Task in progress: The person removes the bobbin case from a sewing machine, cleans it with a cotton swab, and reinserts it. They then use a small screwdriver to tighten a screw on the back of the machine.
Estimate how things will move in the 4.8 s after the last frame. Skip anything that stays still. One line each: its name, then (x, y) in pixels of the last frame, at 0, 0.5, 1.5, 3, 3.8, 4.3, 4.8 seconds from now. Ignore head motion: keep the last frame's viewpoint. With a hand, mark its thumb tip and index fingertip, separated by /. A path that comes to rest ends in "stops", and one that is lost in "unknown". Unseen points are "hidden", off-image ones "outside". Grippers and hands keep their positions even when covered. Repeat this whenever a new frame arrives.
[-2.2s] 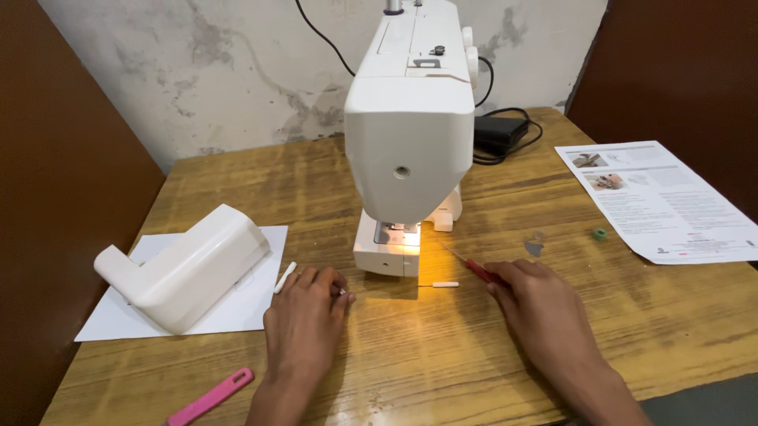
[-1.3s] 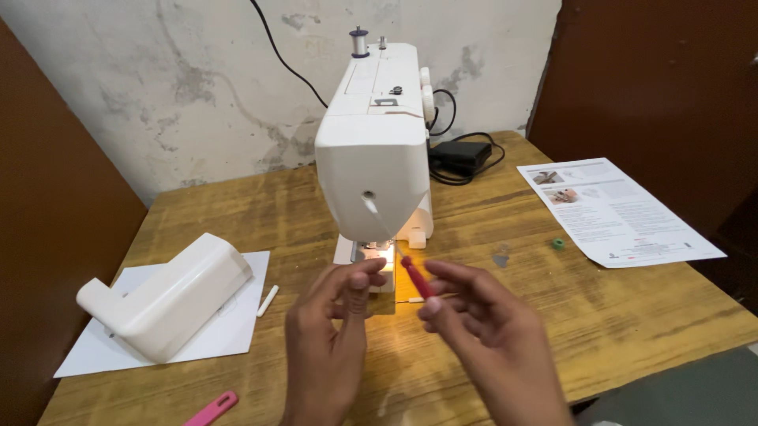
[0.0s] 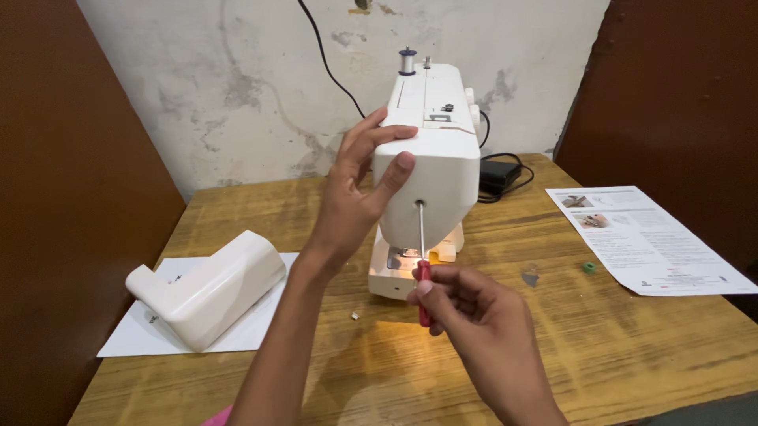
small red-handled screwdriver: (424, 265) (422, 264) (436, 251) (439, 251) (494, 200) (494, 223) (494, 250)
left hand: (410, 156)/(413, 131) (409, 161)/(411, 135) (411, 158)/(407, 136) (408, 158)/(397, 119) (418, 171)/(385, 124) (450, 169)/(406, 122) (462, 154)/(444, 123)
right hand: (427, 287)/(418, 280) (423, 279)/(423, 251) (423, 247)/(439, 232) (432, 254)/(432, 259) (477, 196)/(479, 199) (503, 199)/(504, 201) (482, 251)/(487, 229)

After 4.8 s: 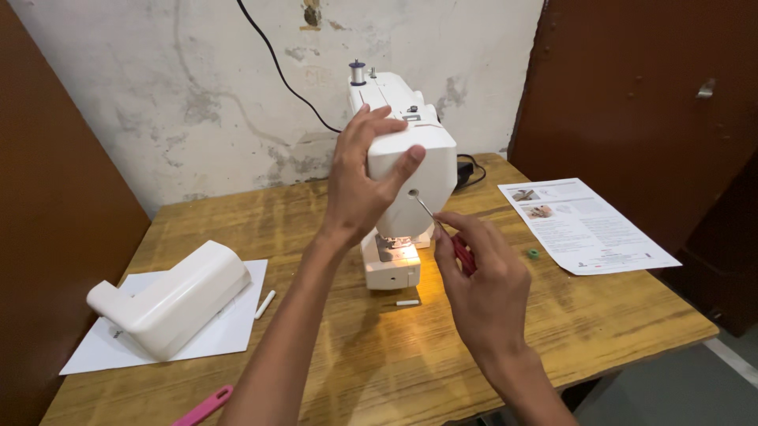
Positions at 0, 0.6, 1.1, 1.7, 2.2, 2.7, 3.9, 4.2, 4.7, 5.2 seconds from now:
small red-handled screwdriver: (448, 234) (446, 226) (434, 220) (439, 229) (438, 227) (435, 219) (430, 213) (435, 221) (443, 240) (446, 229)
left hand: (416, 151)/(400, 125) (403, 142)/(405, 129) (413, 150)/(393, 119) (408, 144)/(391, 121) stops
right hand: (438, 236)/(441, 216) (436, 223)/(437, 210) (431, 225)/(437, 217) (429, 218)/(434, 213) (432, 215)/(435, 209) (433, 212)/(434, 209) (424, 209)/(431, 209) (425, 208)/(431, 210) (432, 227)/(440, 223) (434, 218)/(438, 208)

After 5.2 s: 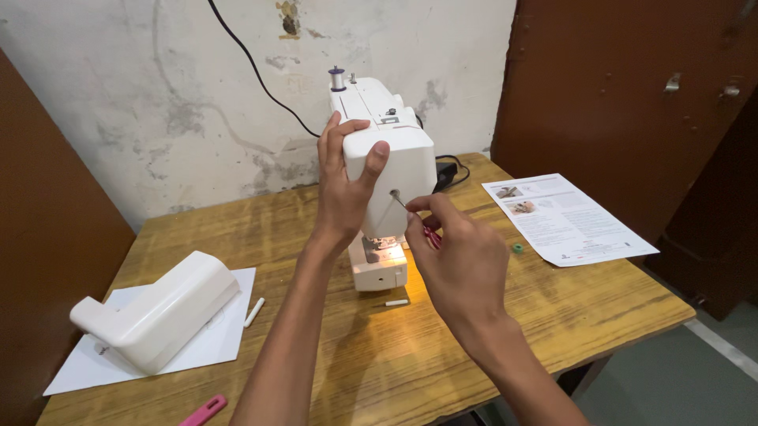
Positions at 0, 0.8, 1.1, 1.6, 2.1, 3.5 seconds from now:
small red-handled screwdriver: (424, 228) (413, 220) (413, 216) (406, 210) (407, 212) (469, 231)
left hand: (383, 147)/(367, 124) (385, 150)/(336, 134) (383, 163)/(328, 147) (384, 157)/(335, 137) (385, 157)/(334, 140) (377, 196)/(337, 177)
right hand: (411, 219)/(416, 209) (405, 213)/(412, 207) (404, 213)/(413, 206) (401, 211)/(409, 206) (403, 210)/(409, 204) (461, 221)/(455, 221)

